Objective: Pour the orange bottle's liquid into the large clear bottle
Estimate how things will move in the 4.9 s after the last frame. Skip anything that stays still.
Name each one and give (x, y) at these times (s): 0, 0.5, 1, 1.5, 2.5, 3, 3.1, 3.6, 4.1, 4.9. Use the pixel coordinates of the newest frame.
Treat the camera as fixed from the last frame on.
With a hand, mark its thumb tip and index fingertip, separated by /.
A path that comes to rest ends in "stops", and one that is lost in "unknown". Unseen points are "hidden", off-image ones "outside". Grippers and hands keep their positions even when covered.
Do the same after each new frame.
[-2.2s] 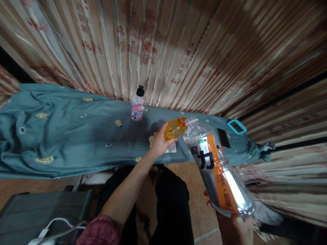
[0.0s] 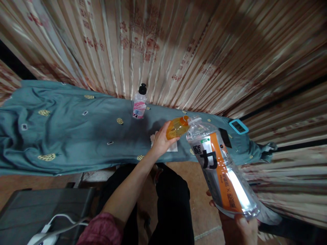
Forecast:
right hand: (235, 206)/(232, 186) (234, 206)/(233, 181) (235, 205)/(234, 181) (235, 206)/(232, 180) (233, 207)/(233, 185) (233, 208)/(232, 182) (233, 208)/(232, 183) (232, 206)/(231, 183) (232, 209)/(232, 183) (232, 211)/(228, 192)

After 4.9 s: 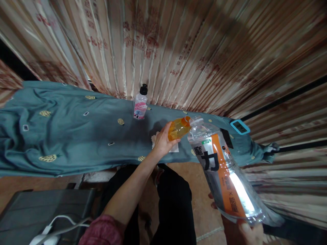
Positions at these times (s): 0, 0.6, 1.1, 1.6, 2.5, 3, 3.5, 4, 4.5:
right hand: (235, 214)/(231, 194) (235, 213)/(233, 195) (235, 212)/(231, 193) (233, 211)/(233, 189) (233, 211)/(233, 188) (233, 211)/(232, 190) unknown

